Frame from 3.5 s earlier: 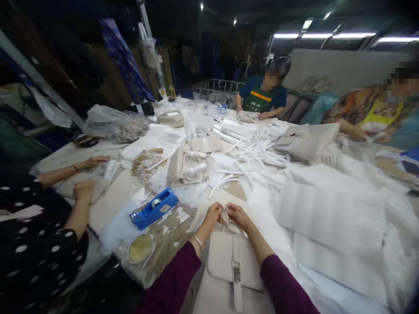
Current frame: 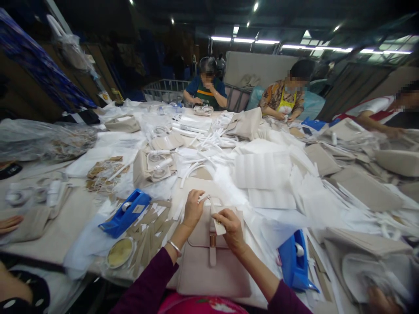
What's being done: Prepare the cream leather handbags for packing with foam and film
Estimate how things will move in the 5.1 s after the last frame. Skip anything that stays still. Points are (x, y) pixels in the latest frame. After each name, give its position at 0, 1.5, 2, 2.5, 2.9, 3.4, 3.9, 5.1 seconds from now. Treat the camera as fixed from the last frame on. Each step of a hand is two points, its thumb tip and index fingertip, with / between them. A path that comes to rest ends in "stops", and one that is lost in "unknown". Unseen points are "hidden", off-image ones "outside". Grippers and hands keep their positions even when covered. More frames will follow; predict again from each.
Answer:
cream leather handbag with buckle flap: (213, 255) (220, 243) (182, 222) hidden hidden hidden hidden hidden
small translucent white wrapping sheet: hidden hidden hidden (76, 258) (74, 256) hidden hidden (71, 303)
left hand: (204, 199)/(207, 194) (209, 208)/(212, 213) unknown
right hand: (217, 219)/(211, 215) (212, 248)/(203, 251) (106, 255)/(103, 261) (105, 237)/(94, 232) (108, 237)/(100, 235) (106, 235)/(99, 235) (105, 234)/(99, 234) (106, 235)/(104, 231)

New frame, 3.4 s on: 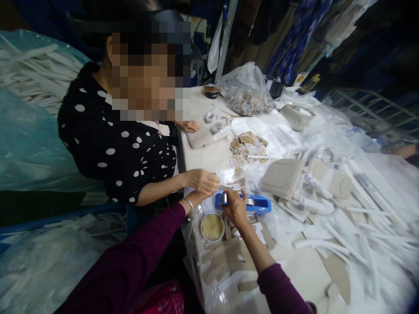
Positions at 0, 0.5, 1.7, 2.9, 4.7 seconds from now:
small translucent white wrapping sheet: hidden hidden (182, 218) outside outside
right hand: (226, 202)/(223, 196) (226, 202)/(224, 196) (239, 220)/(240, 211) unknown

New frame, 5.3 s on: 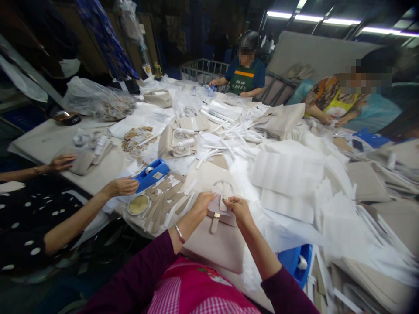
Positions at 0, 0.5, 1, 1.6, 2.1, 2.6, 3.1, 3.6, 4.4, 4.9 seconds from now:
cream leather handbag with buckle flap: (215, 232) (217, 224) (218, 219) (218, 208) (218, 206) (219, 205) (219, 204) (220, 202) (220, 207) (219, 215)
small translucent white wrapping sheet: (217, 203) (218, 193) (218, 188) (213, 181) (212, 177) (211, 174) (212, 173) (213, 175) (212, 181) (221, 187)
right hand: (224, 200)/(227, 204) (222, 195)/(225, 198) (229, 190)/(228, 185) (219, 179)/(220, 180) (217, 178)/(215, 177) (217, 173)/(215, 176) (217, 173)/(213, 174) (220, 173)/(217, 174) (219, 178)/(219, 180) (223, 184)/(222, 188)

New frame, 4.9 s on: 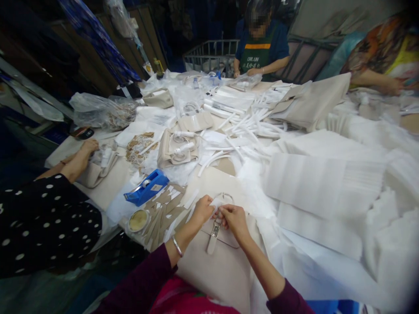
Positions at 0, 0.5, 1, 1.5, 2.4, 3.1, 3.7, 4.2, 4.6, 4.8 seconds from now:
small translucent white wrapping sheet: (218, 210) (212, 216) (210, 219) (224, 237) (230, 256) (208, 231) (201, 211) (202, 208) (197, 215) (199, 212)
left hand: (215, 208)/(215, 204) (214, 204)/(214, 206) (213, 208)/(216, 206) (220, 207)/(218, 204) (220, 216)/(219, 210) (213, 211)/(214, 203) (211, 210)/(211, 199) (209, 205)/(210, 203) (208, 209)/(209, 200) (207, 207)/(207, 199)

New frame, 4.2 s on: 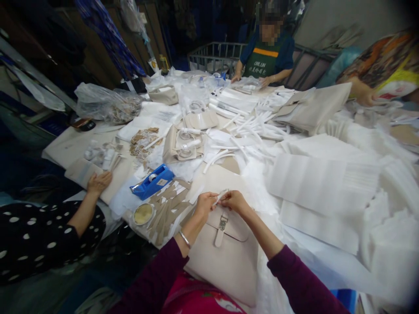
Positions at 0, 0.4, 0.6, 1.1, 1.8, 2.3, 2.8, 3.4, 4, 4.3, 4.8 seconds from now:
cream leather handbag with buckle flap: (221, 246) (222, 247) (221, 248) (220, 249) (220, 251) (220, 253) (221, 251) (218, 249) (223, 237) (224, 234) (222, 232)
small translucent white wrapping sheet: (221, 197) (216, 202) (218, 198) (217, 200) (218, 204) (218, 197) (233, 180) stops
left hand: (218, 198)/(219, 197) (219, 201)/(219, 194) (218, 200)/(216, 193) (215, 200)/(215, 199) (218, 200)/(218, 198) (223, 202)/(221, 197) (212, 236)/(214, 236) (201, 229)/(206, 225) (211, 209)/(208, 203) (215, 193)/(214, 189) (214, 179)/(220, 188)
right hand: (221, 203)/(223, 201) (224, 199)/(224, 195) (228, 197)/(224, 193) (219, 195)/(218, 198) (221, 205)/(221, 207) (218, 193)/(219, 199) (267, 233)/(265, 227) (248, 235)/(242, 215) (252, 223)/(253, 221) (251, 208)/(257, 203) (239, 186)/(239, 185)

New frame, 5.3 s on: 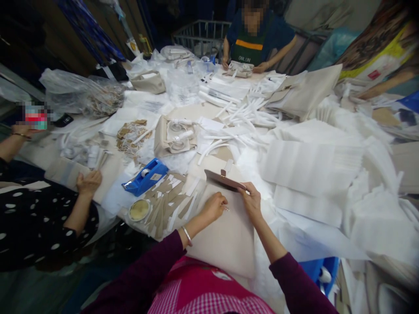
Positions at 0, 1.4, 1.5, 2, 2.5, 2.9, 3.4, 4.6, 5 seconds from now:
cream leather handbag with buckle flap: (223, 227) (226, 232) (226, 232) (224, 235) (221, 236) (227, 231) (225, 225) (229, 224) (229, 223)
left hand: (228, 206)/(228, 206) (132, 271)/(133, 271) (129, 277)/(131, 273) (148, 240)/(152, 237) (216, 198)/(210, 202) (212, 205)/(208, 211) (210, 205)/(206, 210) (212, 201)/(214, 203) (213, 200)/(214, 202)
right hand: (240, 187)/(238, 186) (238, 195)/(238, 191) (238, 195)/(239, 190) (236, 198)/(234, 193) (242, 213)/(235, 207) (223, 212)/(217, 215) (214, 214)/(217, 207) (213, 216)/(216, 206) (212, 215)/(215, 204)

